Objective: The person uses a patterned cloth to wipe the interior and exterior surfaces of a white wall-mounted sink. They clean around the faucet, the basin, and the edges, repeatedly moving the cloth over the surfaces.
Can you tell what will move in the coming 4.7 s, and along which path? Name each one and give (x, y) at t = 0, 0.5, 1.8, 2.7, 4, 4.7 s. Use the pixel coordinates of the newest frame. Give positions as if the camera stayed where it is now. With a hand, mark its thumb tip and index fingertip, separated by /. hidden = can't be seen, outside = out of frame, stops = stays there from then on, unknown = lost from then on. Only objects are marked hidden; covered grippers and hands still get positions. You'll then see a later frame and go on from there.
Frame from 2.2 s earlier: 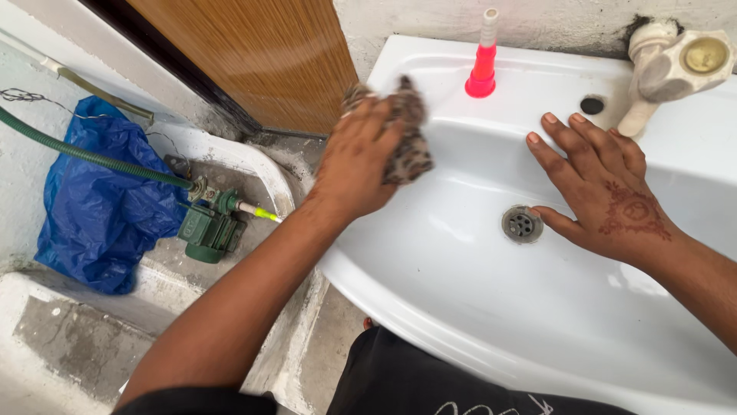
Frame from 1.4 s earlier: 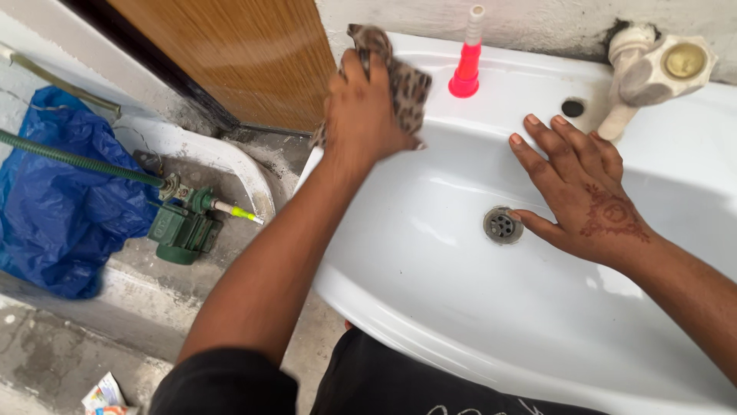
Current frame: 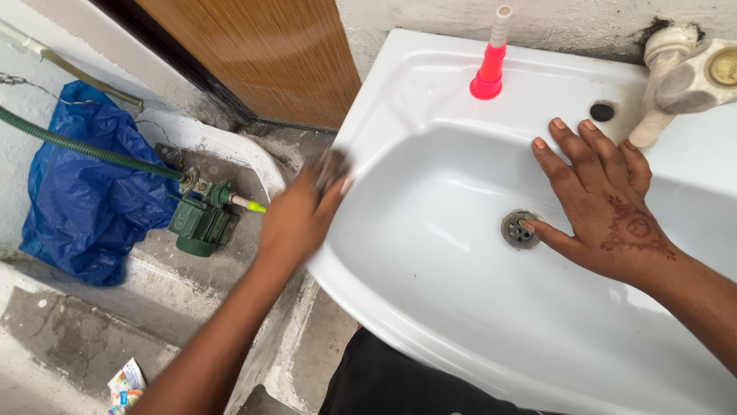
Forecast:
leopard-print cloth: (329, 171) (377, 122) (415, 194) (429, 247) (491, 261) (461, 244)
left hand: (346, 183)/(317, 166) (397, 181)/(356, 98) (416, 240)/(444, 207) (453, 294)/(463, 260) (502, 311)/(511, 267) (476, 197)/(476, 182)
right hand: (528, 229)/(538, 146) (522, 223)/(534, 147) (547, 235)/(531, 181) (562, 240)/(540, 189) (554, 240)/(539, 188) (485, 304)/(462, 242)

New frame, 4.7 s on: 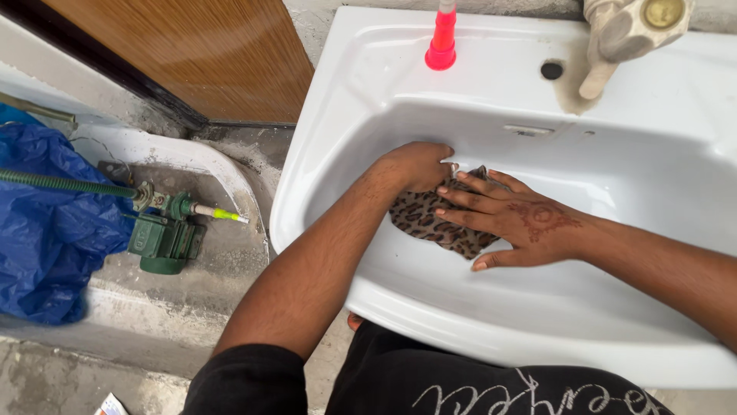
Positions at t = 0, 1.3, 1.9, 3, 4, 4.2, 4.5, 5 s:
leopard-print cloth: (443, 214) (388, 266) (390, 223) (381, 188) (261, 198) (270, 201) (285, 198) hidden
left hand: (450, 169)/(446, 156) (423, 161)/(461, 136) (426, 152)/(460, 141) (356, 215)/(328, 192) (337, 216)/(269, 233) stops
right hand: (476, 265)/(444, 213) (436, 290)/(417, 264) (359, 268)/(358, 232) (374, 231)/(373, 191) (265, 212)/(270, 191) (301, 233)/(276, 205) (295, 208)/(286, 189) unknown

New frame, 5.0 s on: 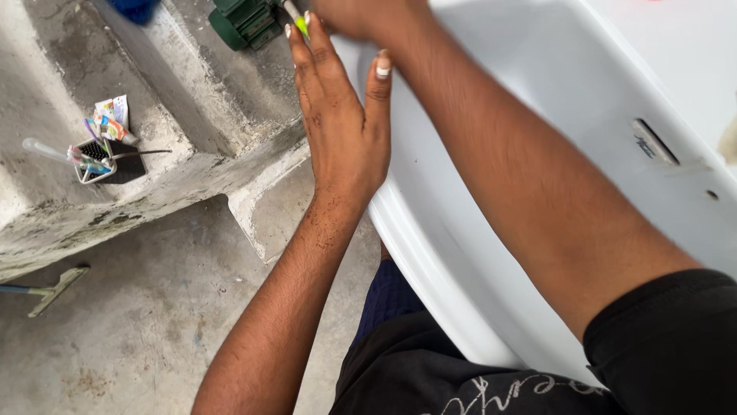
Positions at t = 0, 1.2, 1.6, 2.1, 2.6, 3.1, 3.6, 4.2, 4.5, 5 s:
leopard-print cloth: hidden (454, 211) (433, 56) (482, 242) (565, 189) (437, 101) (575, 328) (460, 282) (533, 306) (472, 298)
left hand: (386, 70)/(308, 24) (321, 62)/(279, 9) (400, 66)/(330, 5) (434, 6)/outside (411, 37)/outside (433, 43)/outside (430, 40)/outside (427, 30)/outside (430, 40)/outside (428, 43)/outside

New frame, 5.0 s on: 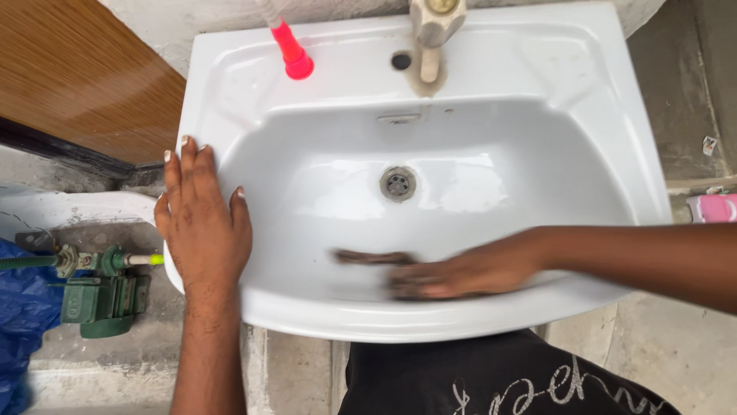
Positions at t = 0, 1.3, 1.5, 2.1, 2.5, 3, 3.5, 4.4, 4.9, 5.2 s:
leopard-print cloth: (405, 277) (470, 224) (413, 239) (488, 190) (278, 218) (486, 215) (340, 271) (408, 266) (261, 262) (364, 290)
left hand: (238, 194)/(206, 149) (241, 196)/(197, 151) (238, 200)/(197, 154) (243, 202)/(200, 155) (243, 190)/(199, 152) (254, 199)/(206, 155) (251, 187)/(212, 154) (254, 193)/(210, 154) stops
right hand: (431, 289)/(394, 278) (445, 268)/(438, 242) (398, 281)/(395, 239) (453, 235)/(450, 180) (256, 277)/(252, 253) (439, 258)/(462, 205) (356, 287)/(350, 273) (409, 290)/(401, 277) (251, 311)/(265, 265) (379, 321)/(358, 293)

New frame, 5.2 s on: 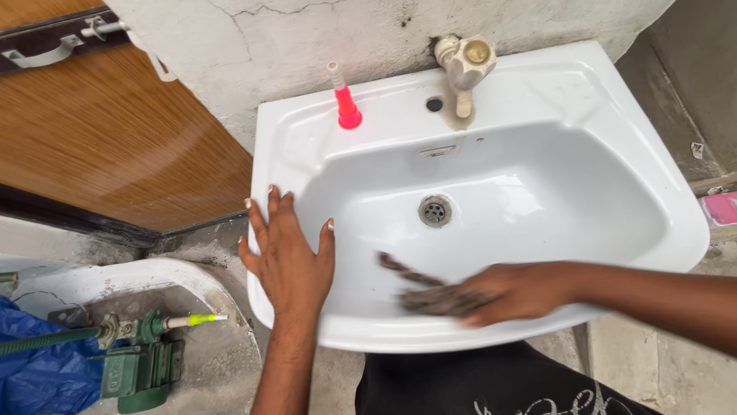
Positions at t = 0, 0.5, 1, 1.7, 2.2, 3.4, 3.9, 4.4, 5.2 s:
leopard-print cloth: (440, 297) (577, 59) (473, 98) (654, 176) (574, 81) (610, 110) (598, 109) (456, 101) (453, 116)
pink and white hose nozzle: (344, 100) (344, 100) (331, 88) (328, 84) (330, 92) (340, 85) (340, 84) (339, 86) (323, 67)
left hand: (329, 226)/(287, 196) (345, 94)/(262, 82) (340, 105)/(327, 105) (339, 102)/(327, 101) (340, 105)/(329, 108) (349, 101)/(332, 96) (350, 102)/(331, 96) (351, 105)/(332, 99) (341, 87)/(326, 74)
right hand: (466, 321)/(430, 304) (603, 78)/(610, 76) (459, 152)/(464, 92) (591, 210)/(679, 179) (533, 141)/(614, 52) (578, 137)/(602, 113) (556, 178)/(625, 109) (460, 150)/(456, 85) (395, 159)/(453, 111)

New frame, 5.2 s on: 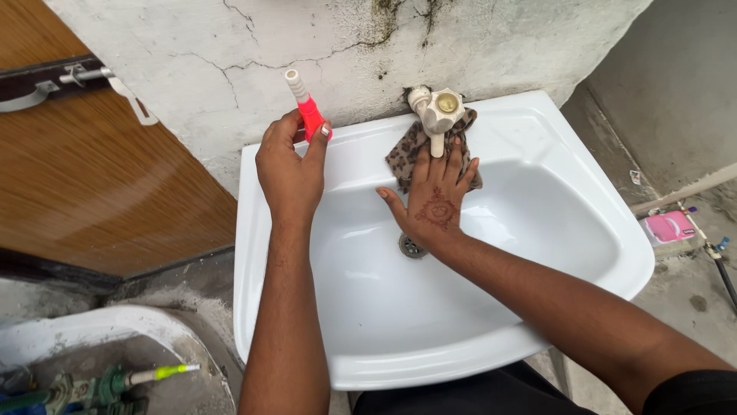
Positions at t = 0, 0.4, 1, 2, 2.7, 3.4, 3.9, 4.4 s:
leopard-print cloth: (428, 150) (415, 146) (417, 143) (350, 133) (313, 172) (403, 228) (313, 309) (430, 253)
pink and white hose nozzle: (309, 110) (257, 102) (287, 126) (270, 115) (263, 121) (275, 134) (302, 135) (322, 143)
left hand: (326, 127)/(309, 115) (284, 125)/(269, 110) (304, 146)/(292, 134) (283, 132)/(266, 120) (277, 139)/(262, 126) (285, 148)/(271, 136) (316, 151)/(301, 137) (329, 164)/(316, 146)
right hand: (376, 191)/(428, 145) (361, 167)/(418, 136) (374, 162)/(413, 135) (310, 182)/(340, 139) (304, 220)/(306, 182) (411, 265)/(392, 232) (329, 341)/(326, 317) (403, 314)/(413, 270)

